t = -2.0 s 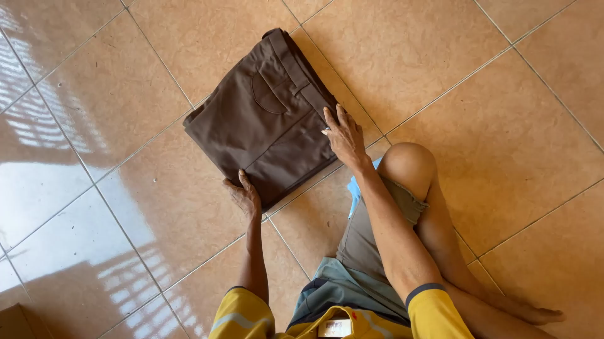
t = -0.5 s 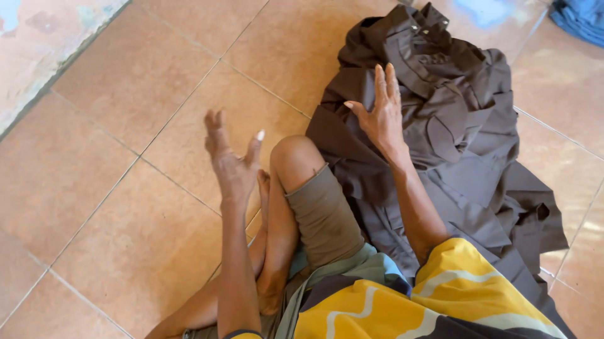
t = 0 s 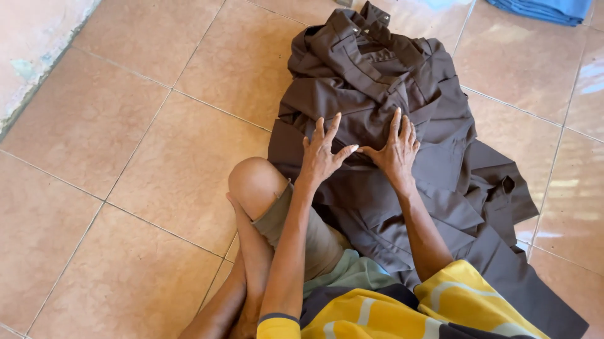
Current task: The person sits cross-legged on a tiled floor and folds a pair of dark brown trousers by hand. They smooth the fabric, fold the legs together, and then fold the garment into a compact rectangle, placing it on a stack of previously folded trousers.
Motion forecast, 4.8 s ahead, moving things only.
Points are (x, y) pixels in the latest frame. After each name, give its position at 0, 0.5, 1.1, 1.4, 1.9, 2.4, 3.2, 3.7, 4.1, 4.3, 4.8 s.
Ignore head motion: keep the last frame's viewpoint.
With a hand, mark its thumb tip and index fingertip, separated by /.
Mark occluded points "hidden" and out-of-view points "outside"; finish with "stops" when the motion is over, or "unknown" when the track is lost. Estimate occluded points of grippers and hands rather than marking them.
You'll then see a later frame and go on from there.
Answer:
dark brown trousers: (373, 118) (365, 140) (253, 170) (215, 208) (93, 296) outside outside outside (112, 323) (113, 320) (99, 328)
left hand: (357, 148)/(339, 115) (344, 141)/(320, 120) (230, 174)/(215, 156) (186, 246)/(172, 240) (127, 295)/(111, 301) outside (224, 280)/(200, 270) outside (131, 322)/(137, 337) (128, 326)/outside (124, 330)/outside
right hand: (359, 153)/(399, 110) (334, 188)/(343, 170) (337, 178)/(350, 121) (308, 160)/(299, 128) (227, 142)/(231, 137) (171, 297)/(159, 265) (172, 259)/(170, 234) (183, 311)/(214, 291) (190, 248)/(187, 221) (199, 233)/(196, 205) (172, 229)/(171, 219)

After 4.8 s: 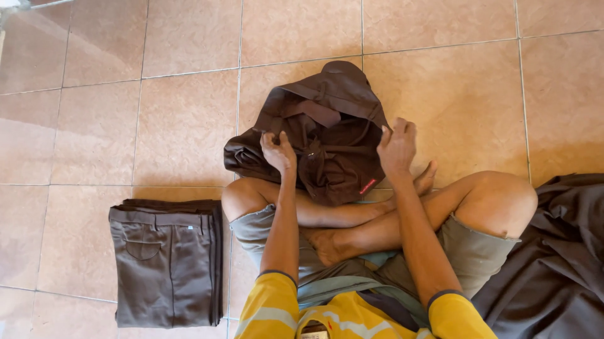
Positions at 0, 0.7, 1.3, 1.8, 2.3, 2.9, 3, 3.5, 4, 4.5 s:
dark brown trousers: (316, 132) (325, 133) (337, 134) (334, 133) (332, 132) (321, 142) (315, 141) (314, 143) (313, 133) (331, 128)
left hand: (283, 136)/(277, 139) (342, 158)/(327, 142) (345, 164)/(328, 151) (344, 163)/(328, 150) (373, 153)/(364, 115) (289, 122)/(294, 126) (259, 132)/(265, 133) (258, 138)/(264, 139) (282, 87)/(280, 82) (362, 125)/(368, 124)
right hand: (386, 128)/(396, 123) (385, 131)/(382, 130) (410, 114)/(409, 124) (378, 135)/(378, 126) (373, 147)/(368, 129) (364, 138)/(362, 134) (359, 145)/(367, 148) (355, 204)/(353, 197) (374, 151)/(373, 136) (376, 143)/(373, 128)

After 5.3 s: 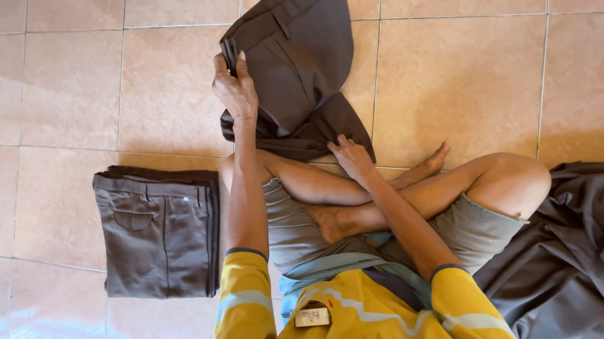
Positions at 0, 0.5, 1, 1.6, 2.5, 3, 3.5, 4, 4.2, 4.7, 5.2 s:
dark brown trousers: (294, 80) (311, 103) (339, 81) (350, 74) (355, 75) (355, 78) (355, 73) (359, 87) (357, 89) (354, 83) (362, 85)
left hand: (239, 54)/(235, 64) (186, 104)/(175, 111) (196, 113)/(186, 115) (187, 114)/(183, 116) (189, 115)/(184, 121) (192, 120)/(193, 127) (192, 123)/(193, 130) (192, 123)/(190, 125) (188, 121)/(181, 132) (277, 95)/(260, 84) (348, 108)/(351, 99)
right hand: (342, 152)/(331, 144) (351, 144)/(359, 111) (444, 96)/(464, 89) (388, 97)/(394, 66) (425, 118)/(428, 109) (420, 96)/(418, 93) (407, 106)/(407, 101) (393, 117)/(400, 119) (388, 131)/(390, 127) (395, 97)/(399, 96) (410, 86)/(409, 87)

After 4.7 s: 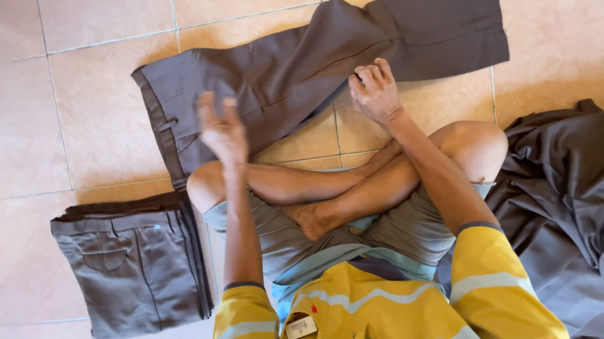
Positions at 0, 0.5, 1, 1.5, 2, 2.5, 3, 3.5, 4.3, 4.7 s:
dark brown trousers: (307, 75) (315, 76) (275, 88) (269, 95) (268, 69) (269, 76) (253, 78) (257, 79) (261, 80) (262, 79)
left hand: (228, 101)/(208, 94) (306, 102)/(307, 92) (228, 117)/(230, 103) (192, 105)/(192, 95) (223, 140)/(220, 124) (252, 134)/(243, 111) (268, 124)/(266, 114) (267, 118)/(267, 116) (271, 126)/(271, 127) (273, 114)/(238, 98)
right hand: (350, 83)/(354, 81) (363, 69)/(363, 70) (382, 71)/(386, 64) (403, 57)/(388, 39) (393, 98)/(388, 85) (381, 83)/(382, 84) (393, 73)/(402, 78) (394, 84)/(398, 88) (399, 67)/(410, 70) (414, 61)/(421, 64)

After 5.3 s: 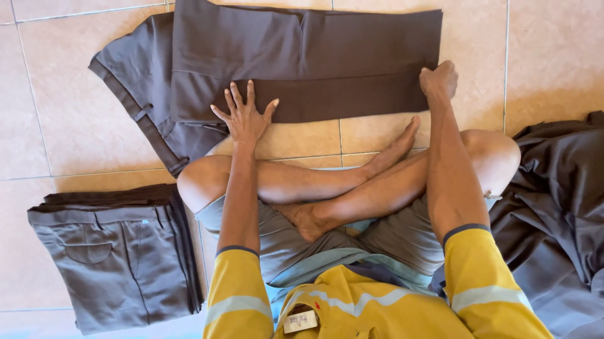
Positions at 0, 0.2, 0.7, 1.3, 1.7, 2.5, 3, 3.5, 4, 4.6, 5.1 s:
dark brown trousers: (266, 71) (263, 72) (265, 69) (248, 75) (228, 80) (300, 76) (309, 77) (293, 79) (287, 78) (277, 77) (279, 78)
left hand: (276, 101)/(250, 81) (277, 105)/(250, 84) (283, 108)/(255, 85) (292, 114)/(260, 85) (290, 117)/(261, 94) (287, 105)/(271, 89) (286, 109)/(261, 87) (281, 101)/(268, 89) (284, 108)/(270, 90) (276, 102)/(265, 90) (302, 69)/(291, 65)
right hand: (427, 72)/(437, 73) (417, 78)/(432, 76) (436, 75)/(441, 76) (388, 29)/(388, 31) (330, 65)/(341, 56) (470, 60)/(479, 49) (389, 84)/(400, 72) (324, 79)/(329, 69) (386, 67)/(393, 63) (402, 64)/(412, 70) (379, 63)/(389, 65)

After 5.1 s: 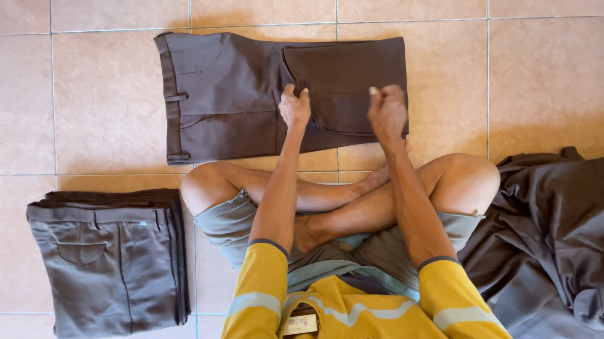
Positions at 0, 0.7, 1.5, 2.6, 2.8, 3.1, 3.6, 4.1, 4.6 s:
dark brown trousers: (285, 97) (292, 97) (288, 97) (292, 97) (292, 97) (297, 98) (293, 96) stops
left hand: (306, 91)/(296, 88) (314, 113)/(308, 111) (303, 122)/(299, 118) (346, 88)/(339, 83) (380, 69)/(372, 69) (328, 104)/(322, 100) (313, 111)/(310, 109) (309, 111)/(304, 109) (303, 116)/(295, 108)
right hand: (375, 89)/(383, 91) (365, 124)/(363, 123) (409, 101)/(420, 104) (323, 151)/(325, 139) (378, 115)/(374, 111) (390, 127)/(391, 130) (376, 141)/(377, 146) (409, 97)/(423, 101) (406, 93)/(415, 94)

